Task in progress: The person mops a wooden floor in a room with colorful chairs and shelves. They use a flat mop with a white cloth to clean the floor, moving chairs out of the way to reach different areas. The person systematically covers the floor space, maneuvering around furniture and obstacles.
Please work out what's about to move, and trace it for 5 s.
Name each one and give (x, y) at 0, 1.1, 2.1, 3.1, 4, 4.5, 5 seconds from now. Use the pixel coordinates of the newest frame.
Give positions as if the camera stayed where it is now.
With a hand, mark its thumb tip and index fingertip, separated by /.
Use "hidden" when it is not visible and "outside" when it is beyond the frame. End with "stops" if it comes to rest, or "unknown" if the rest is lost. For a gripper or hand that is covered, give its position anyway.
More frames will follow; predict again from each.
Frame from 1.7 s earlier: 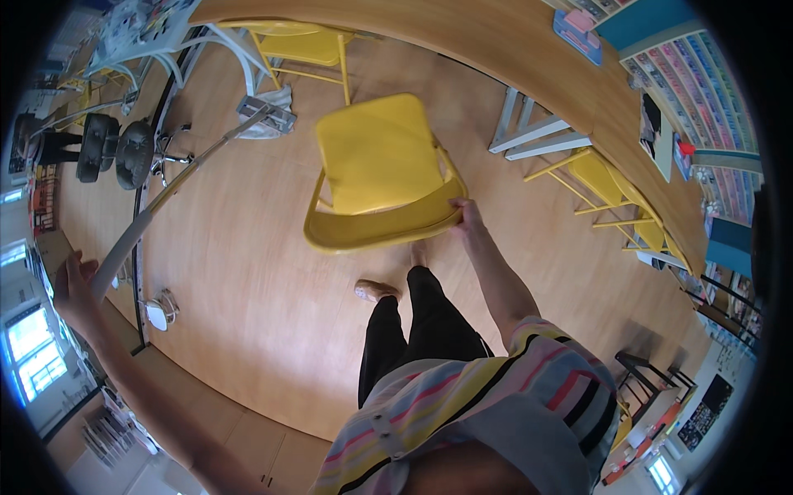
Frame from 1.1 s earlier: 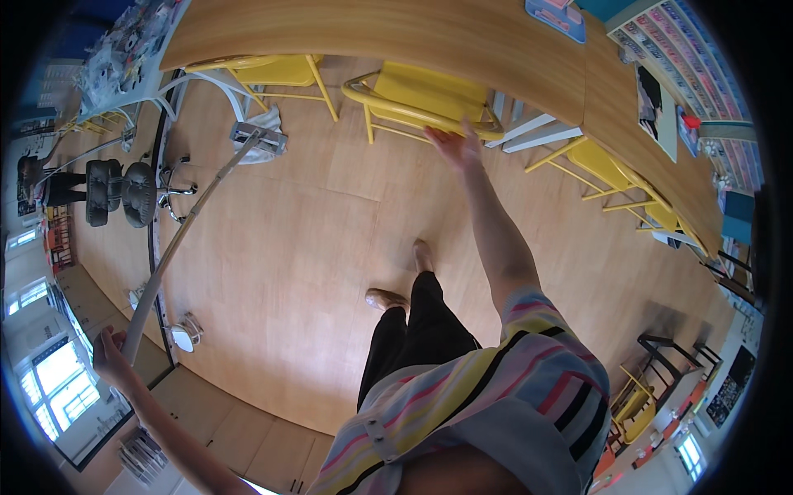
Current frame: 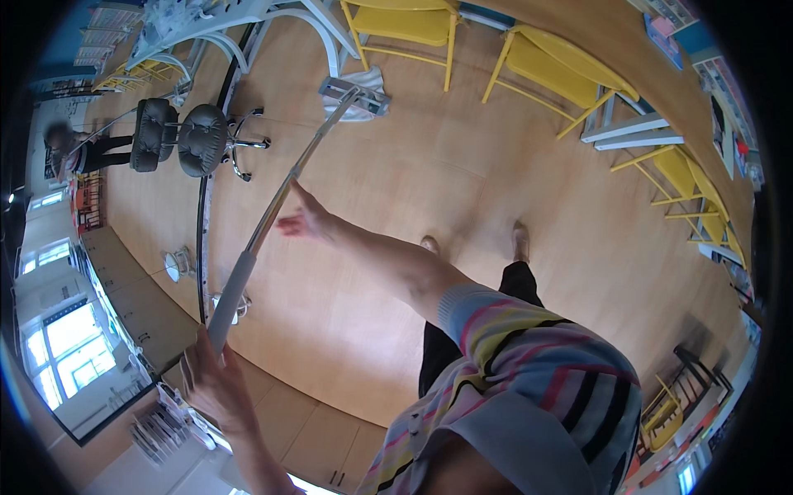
flat mop with white cloth: (292, 179) (523, 207) (608, 304) (309, 290) (240, 116) (246, 138) (228, 61)
left hand: (220, 341)/(207, 329) (263, 321)/(241, 316) (542, 373)/(534, 377) (280, 438)/(286, 445) (196, 231)/(210, 226) (217, 289)/(228, 285) (208, 121)/(221, 121)
right hand: (298, 180)/(296, 199) (459, 183)/(448, 191) (585, 296)/(580, 300) (307, 304)/(312, 315) (264, 134)/(266, 141) (262, 179)/(270, 178) (263, 71)/(264, 71)

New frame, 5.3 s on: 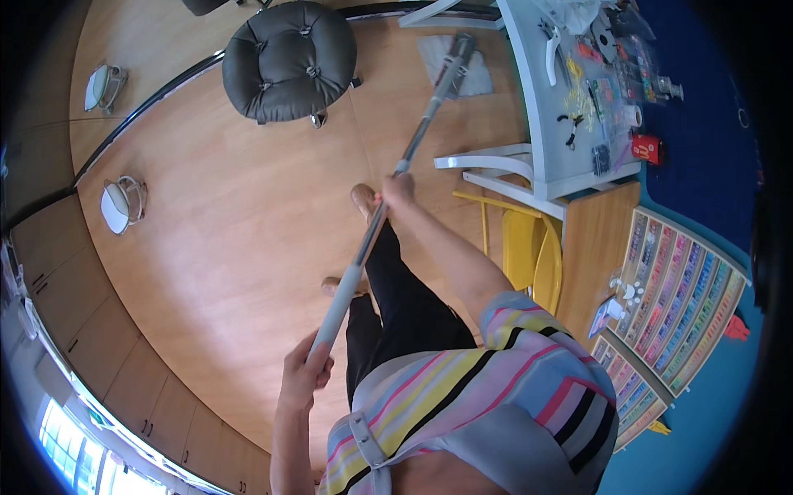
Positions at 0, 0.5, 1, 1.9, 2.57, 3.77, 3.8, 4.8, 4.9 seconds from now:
flat mop with white cloth: (409, 155) (336, 286) (362, 278) (324, 298) (196, 353) (199, 338) (198, 339) (206, 376) (200, 365)
gray padded swivel chair: (290, 63) (290, 63) (290, 63) (290, 63) (290, 63) (326, 75) (334, 77) (436, 86) (436, 86)
left hand: (328, 345)/(331, 333) (311, 477)/(310, 466) (298, 462)/(284, 437) (275, 475)/(264, 458) outside outside outside outside outside
right hand: (388, 177)/(389, 182) (314, 326)/(323, 326) (334, 294)/(336, 305) (305, 311)/(313, 321) (221, 318)/(229, 310) (301, 148)/(275, 106) (304, 144)/(281, 102) (210, 354)/(226, 356) (210, 360)/(218, 366)

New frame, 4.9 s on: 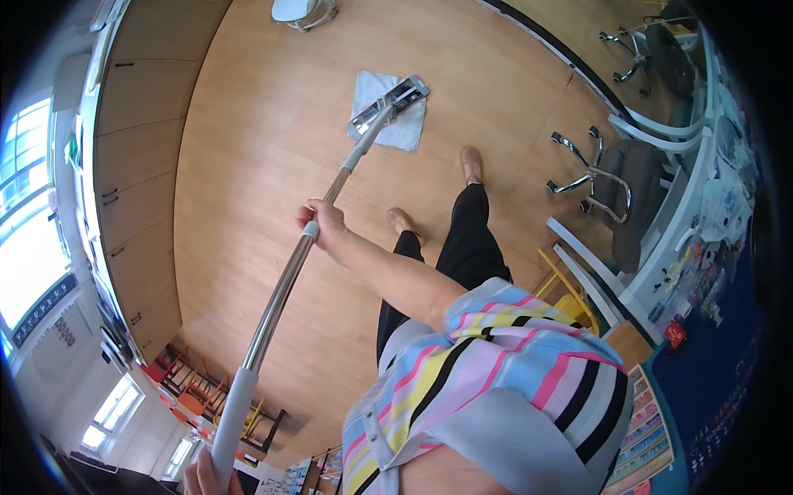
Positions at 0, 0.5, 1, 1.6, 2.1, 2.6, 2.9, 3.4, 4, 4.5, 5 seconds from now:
flat mop with white cloth: (330, 198) (415, 196) (425, 159) (276, 306) (268, 269) (197, 150) (174, 85) (164, 118) (182, 295) (146, 266) (153, 198)
left hand: (232, 474)/(203, 460) (273, 403)/(265, 380) (340, 356)/(325, 335) (362, 451)/(351, 443) (325, 440)/(320, 429) (213, 324)/(206, 310) (159, 222)/(160, 212) (163, 253)/(163, 245) (216, 409)/(214, 405) (139, 397)/(132, 390) (65, 331)/(62, 320)
right hand: (301, 205)/(302, 216) (409, 187)/(400, 202) (433, 152)/(422, 168) (293, 309)/(303, 324) (283, 275)/(292, 289) (225, 153)/(227, 170) (202, 90)/(204, 103) (191, 122)/(194, 135) (203, 309)/(207, 316) (160, 290)/(162, 291) (157, 210)/(157, 215)

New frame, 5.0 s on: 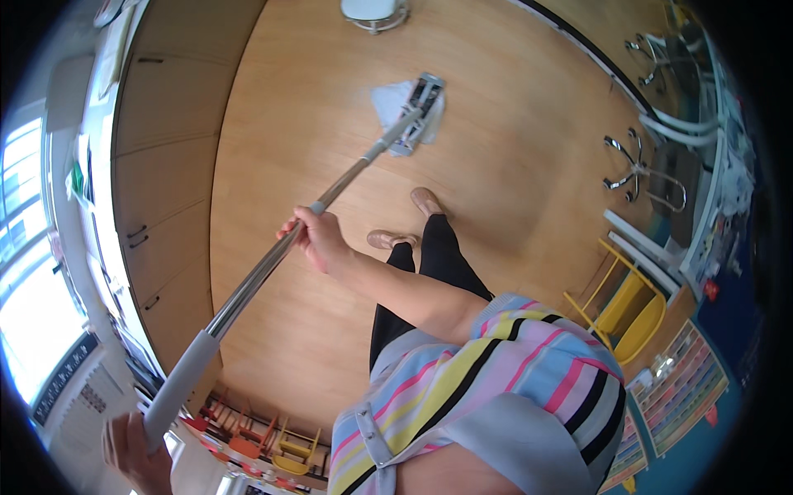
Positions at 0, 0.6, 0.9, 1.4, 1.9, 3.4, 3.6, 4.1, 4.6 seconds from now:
flat mop with white cloth: (337, 188) (497, 234) (374, 262) (223, 340) (255, 339) (272, 361) (232, 367) (231, 379) (358, 394)
left hand: (149, 436)/(142, 421) (332, 321)/(343, 302) (237, 385)/(237, 373) (242, 465)/(233, 458) (201, 470)/(195, 457) (241, 455)/(237, 449) (239, 466)/(232, 459) (221, 481)/(214, 472) (253, 481)/(250, 471)
right hand: (299, 212)/(299, 219) (476, 230)/(475, 234) (361, 256)/(361, 263) (232, 348)/(237, 352) (237, 341)/(237, 347) (267, 362)/(269, 367) (234, 369)/(236, 372) (220, 376)/(223, 380) (326, 377)/(323, 382)

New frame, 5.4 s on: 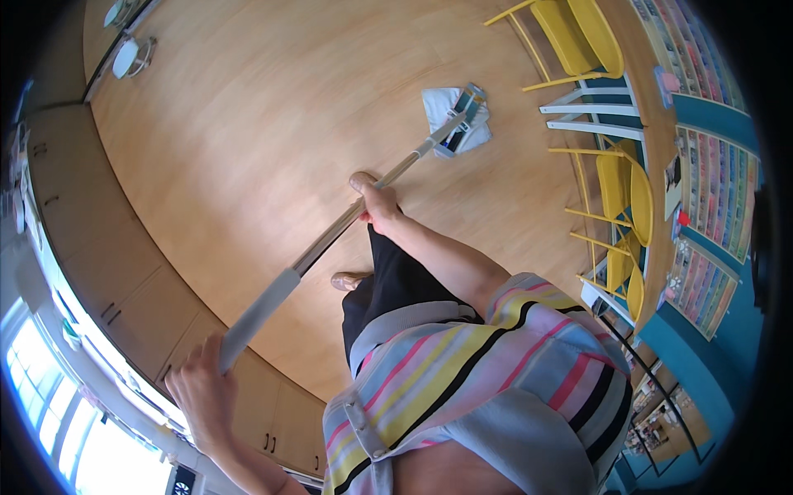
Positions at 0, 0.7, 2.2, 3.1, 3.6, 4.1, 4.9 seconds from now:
flat mop with white cloth: (396, 173) (261, 343) (400, 181) (514, 230) (395, 316) (316, 382) (319, 429)
left hand: (216, 368)/(216, 345) (359, 458)/(341, 450) (355, 385)/(348, 365) (386, 372)/(397, 352) (355, 472)/(349, 463) (403, 477)/(388, 471) outside
right hand: (362, 186)/(361, 193) (286, 346)/(291, 347) (374, 190)/(378, 197) (471, 229)/(466, 234) (375, 326)/(380, 334) (335, 387)/(341, 387) (331, 436)/(337, 438)

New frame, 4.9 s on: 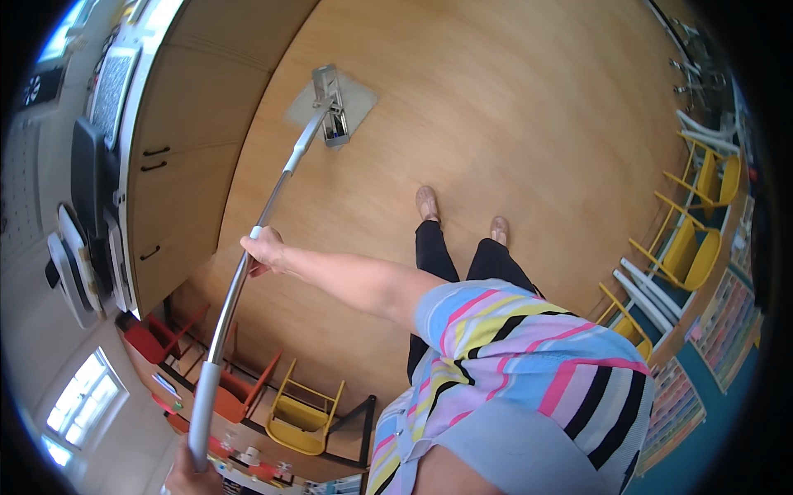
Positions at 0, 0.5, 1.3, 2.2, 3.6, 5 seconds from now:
flat mop with white cloth: (269, 207) (477, 171) (651, 311) (564, 353) (248, 331) (577, 354)
left hand: (205, 462)/(186, 439) (186, 426)/(173, 377) (699, 343)/(696, 338) (589, 361)/(594, 353) (265, 489)/(252, 479) (504, 452)/(501, 434)
right hand: (244, 243)/(247, 253) (404, 165)/(394, 181) (631, 276)/(628, 275) (535, 318)/(528, 315) (250, 350)/(255, 357) (548, 337)/(545, 343)

